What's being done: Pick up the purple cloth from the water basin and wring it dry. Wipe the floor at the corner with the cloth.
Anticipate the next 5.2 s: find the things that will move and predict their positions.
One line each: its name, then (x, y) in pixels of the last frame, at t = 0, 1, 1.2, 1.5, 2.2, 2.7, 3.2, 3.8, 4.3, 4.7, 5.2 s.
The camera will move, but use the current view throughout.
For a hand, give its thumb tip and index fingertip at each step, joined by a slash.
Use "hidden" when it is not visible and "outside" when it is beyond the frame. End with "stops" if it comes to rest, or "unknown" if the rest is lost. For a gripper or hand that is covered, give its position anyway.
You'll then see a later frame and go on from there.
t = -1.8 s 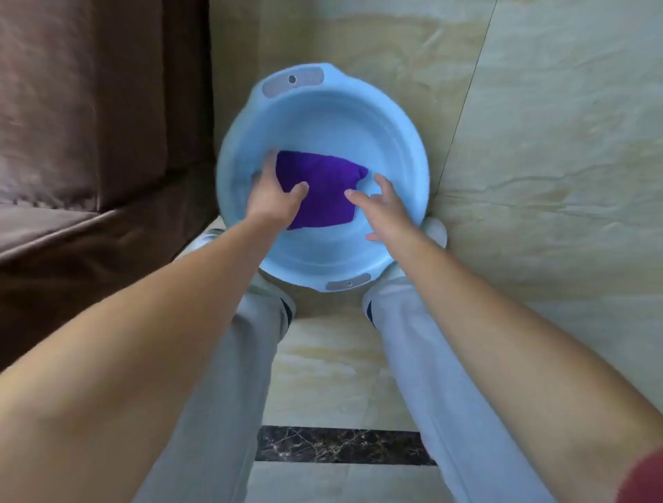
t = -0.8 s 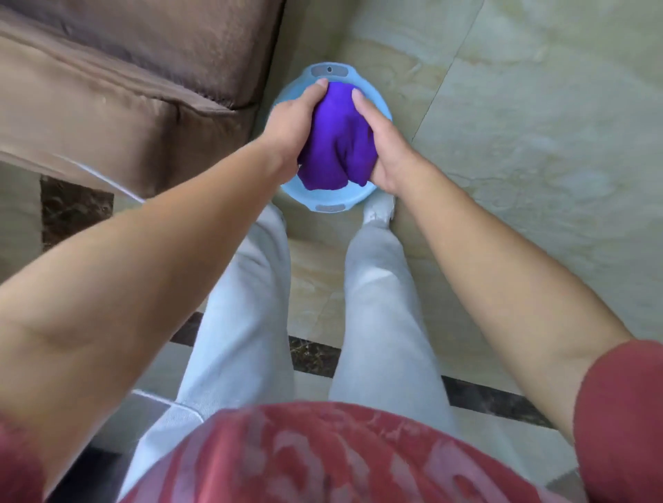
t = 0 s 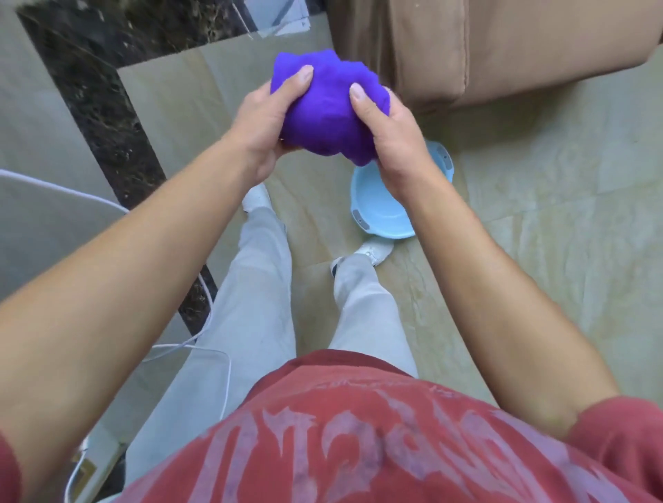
purple cloth: (328, 106) outside outside outside outside outside outside outside outside outside outside
left hand: (309, 72)/(312, 83) outside outside outside outside outside outside outside outside outside outside
right hand: (349, 96)/(348, 100) outside outside outside outside outside outside outside outside outside outside

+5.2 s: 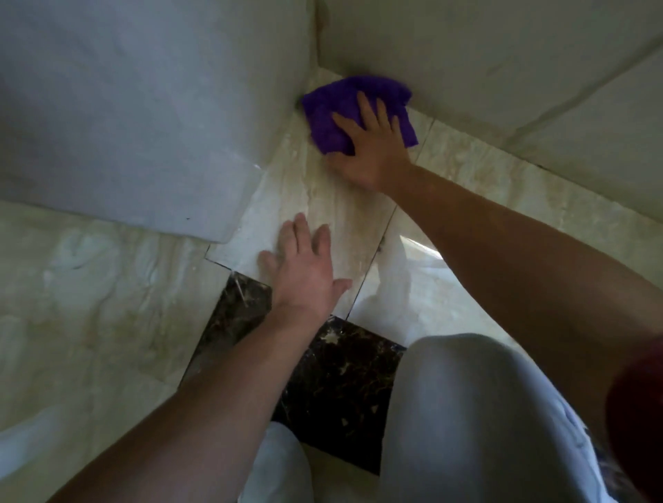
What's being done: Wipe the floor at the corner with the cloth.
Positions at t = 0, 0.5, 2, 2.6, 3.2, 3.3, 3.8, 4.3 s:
purple cloth: (357, 112) (301, 141) (254, 240) (159, 256) (99, 209) (83, 200) outside outside
left hand: (351, 275)/(321, 219) (313, 317)/(263, 254) (136, 363)/(125, 319) (31, 339)/(5, 288) outside outside outside outside
right hand: (329, 153)/(336, 110) (280, 203)/(281, 172) (238, 288)/(237, 240) (126, 269)/(157, 233) (71, 217)/(102, 183) (56, 209)/(86, 173) outside outside

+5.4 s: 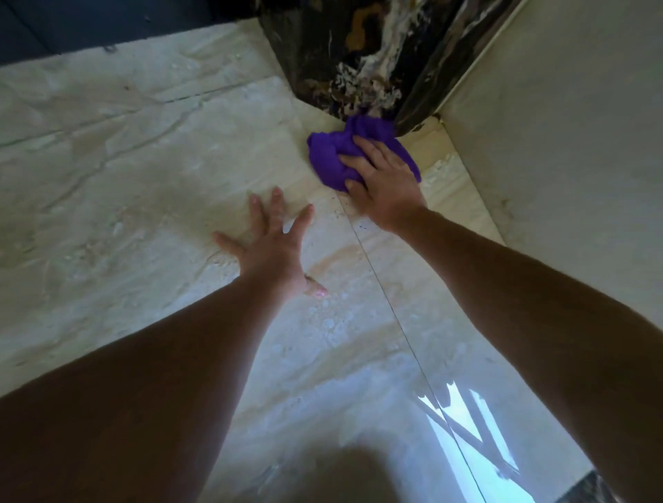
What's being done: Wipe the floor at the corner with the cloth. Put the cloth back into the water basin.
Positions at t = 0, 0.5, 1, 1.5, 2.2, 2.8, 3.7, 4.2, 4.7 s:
purple cloth: (357, 154) (411, 141) (492, 291) (544, 370) hidden hidden hidden hidden hidden
left hand: (324, 298)/(309, 206) (317, 299)/(301, 204) (329, 305)/(311, 204) (363, 391)/(346, 317) unknown
right hand: (348, 183)/(344, 157) (399, 163)/(406, 131) (489, 322)/(486, 276) (532, 407)/(540, 372) unknown

